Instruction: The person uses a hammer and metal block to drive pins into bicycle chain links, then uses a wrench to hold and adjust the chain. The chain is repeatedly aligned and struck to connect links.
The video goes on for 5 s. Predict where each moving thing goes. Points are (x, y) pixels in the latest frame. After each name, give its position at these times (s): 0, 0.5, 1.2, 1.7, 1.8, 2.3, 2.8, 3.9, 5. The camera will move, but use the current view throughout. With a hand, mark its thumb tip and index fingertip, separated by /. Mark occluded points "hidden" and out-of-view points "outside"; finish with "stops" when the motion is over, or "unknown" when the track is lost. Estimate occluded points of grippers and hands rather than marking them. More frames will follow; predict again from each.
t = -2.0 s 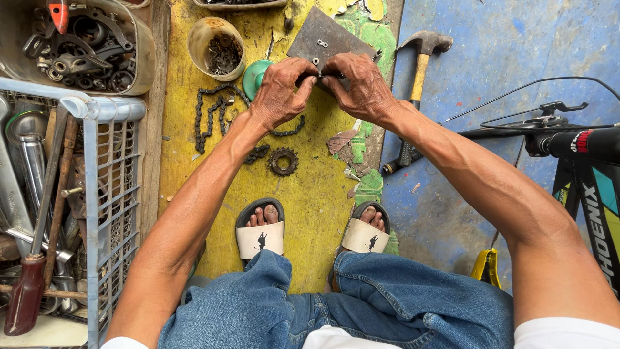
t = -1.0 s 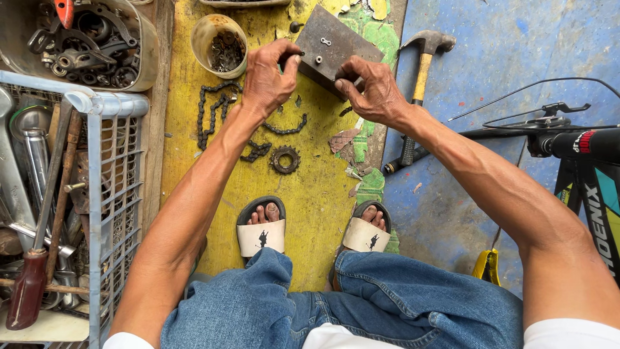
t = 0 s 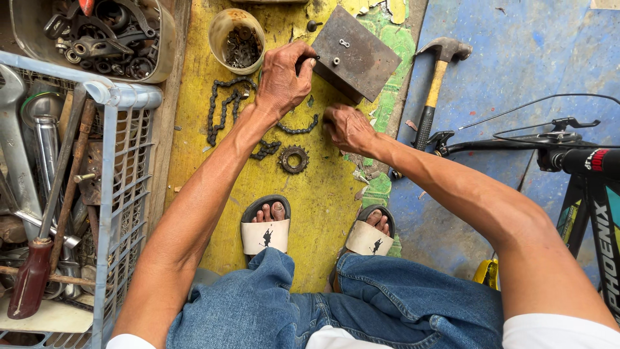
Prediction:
long bicycle chain: (224, 107) (231, 99) (376, 57) (371, 60) (351, 79) (335, 130) (333, 135) (327, 140) (330, 141)
left hand: (310, 58)/(312, 58) (327, 38)/(327, 37) (363, 35)/(365, 30) (371, 51)/(374, 47) (372, 50)/(375, 46) (367, 64)/(370, 60) (370, 62)/(368, 56) (351, 73)/(353, 75) (351, 90)/(349, 83)
right hand: (320, 122)/(325, 121) (324, 108)/(334, 110) (447, 24)/(458, 32) (461, 30)/(461, 26) (466, 24)/(466, 24) (397, 54)/(394, 60) (386, 51)/(386, 58) (364, 68)/(371, 67) (361, 75)/(372, 75)

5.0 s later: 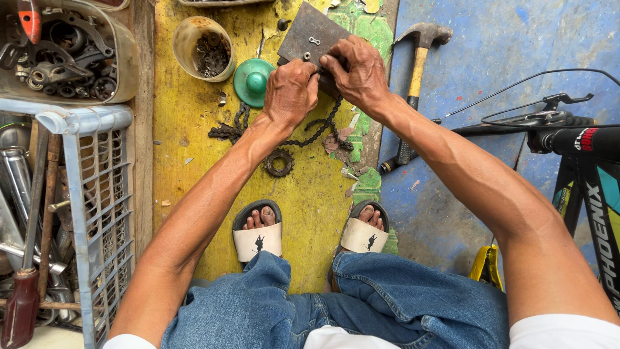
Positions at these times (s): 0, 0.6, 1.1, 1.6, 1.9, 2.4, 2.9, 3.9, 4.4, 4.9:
long bicycle chain: (318, 134) (330, 117) (334, 113) (373, 104) (378, 98) (373, 66) (370, 36) (387, 46) (388, 46) (374, 34)
claw hammer with yellow and black handle: (416, 80) (416, 80) (416, 80) (416, 80) (416, 80) (416, 80) (416, 80) (416, 80) (439, 71) (408, 80)
left hand: (317, 76)/(314, 69) (319, 74)/(319, 69) (322, 74)/(320, 72) (323, 75)/(320, 74) (323, 76)/(322, 73) (325, 71)/(321, 70) stops
right hand: (325, 59)/(337, 59) (392, 45)/(395, 53) (320, 129)/(315, 129) (377, 107)/(371, 116) (389, 81)/(384, 93) (386, 52)/(386, 62) (387, 40)/(384, 60) (401, 33)/(395, 56) (419, 83)/(428, 81) (407, 104)/(408, 94)

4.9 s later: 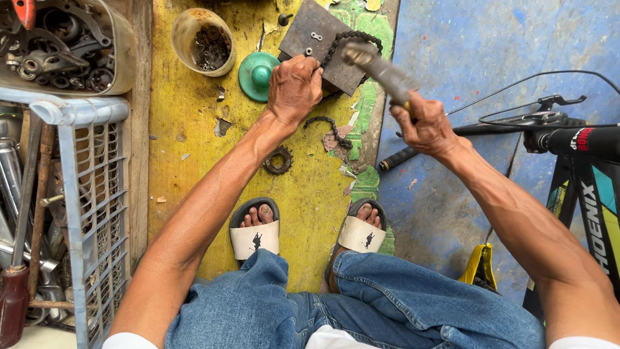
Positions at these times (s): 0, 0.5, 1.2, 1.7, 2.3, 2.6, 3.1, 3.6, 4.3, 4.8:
long bicycle chain: (363, 37) (363, 35) (349, 38) (348, 36) (364, 50) (376, 91) (371, 120) (391, 112) (371, 114) (366, 115)
claw hammer with yellow and black handle: (392, 83) (379, 85) (436, 42) (438, 57) stops
left hand: (320, 71)/(316, 68) (320, 71)/(319, 68) (321, 67)/(320, 65) (321, 67)/(316, 65) (326, 60)/(324, 59) (331, 67)/(329, 60) (345, 47)/(342, 46) (311, 15)/(318, 0) (300, 68)/(305, 53) (297, 70)/(300, 57)
right hand: (396, 105)/(397, 96) (380, 102)/(389, 99) (426, 48)/(436, 51) (396, 43)/(400, 12) (379, 45)/(380, 42) (390, 58)/(394, 68) (413, 38)/(431, 33) unknown

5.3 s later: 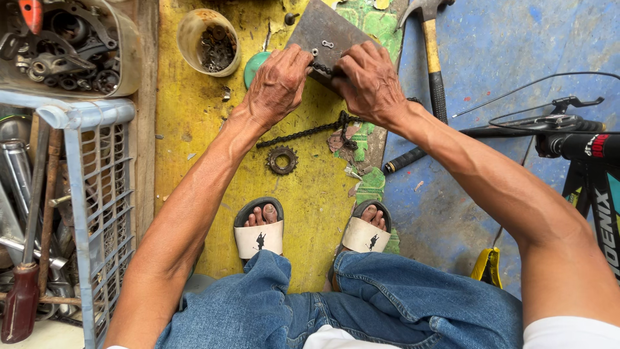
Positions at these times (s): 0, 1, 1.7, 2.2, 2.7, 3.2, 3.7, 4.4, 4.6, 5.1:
long bicycle chain: (349, 119) (376, 122) (369, 149) (379, 146) (379, 153) (380, 146) (381, 140) stops
left hand: (303, 71)/(307, 61) (321, 44)/(320, 42) unknown
right hand: (335, 82)/(342, 66) (370, 61)/(379, 64) (371, 34)/(351, 47) (363, 73)/(355, 60) (365, 55)/(353, 42) (363, 43)/(365, 37) (351, 39)/(347, 22) (345, 33)/(340, 24) stops

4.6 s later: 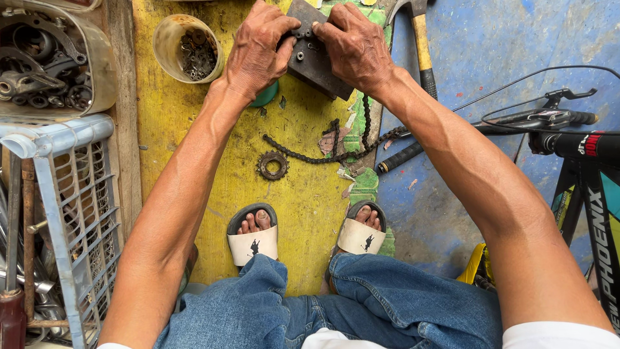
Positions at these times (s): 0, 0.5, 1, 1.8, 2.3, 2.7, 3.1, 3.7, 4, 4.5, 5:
right hand: (325, 37)/(317, 27) (323, 38)/(316, 27) (325, 38)/(316, 26) (333, 48)/(307, 33) stops

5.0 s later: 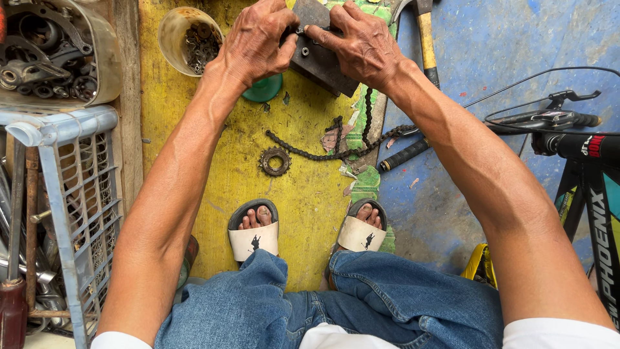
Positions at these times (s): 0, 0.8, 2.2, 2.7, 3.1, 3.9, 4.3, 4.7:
claw hammer with yellow and black handle: (427, 51) (427, 51) (435, 43) (375, 58) (372, 49) (369, 53) (395, 32) (422, 32)
left hand: (294, 37)/(293, 21) (300, 36)/(300, 33) (292, 38)/(292, 41) (292, 36)/(291, 40) (293, 32)/(292, 39) (285, 36)/(289, 36) (285, 39)/(284, 44) (290, 35)/(289, 39)
right hand: (337, 45)/(309, 29) (329, 34)/(327, 30) (423, 34)/(430, 38) (380, 71)/(391, 71) (377, 63)/(392, 75) (377, 63)/(393, 73) (393, 42)/(404, 59) (415, 36)/(429, 45)

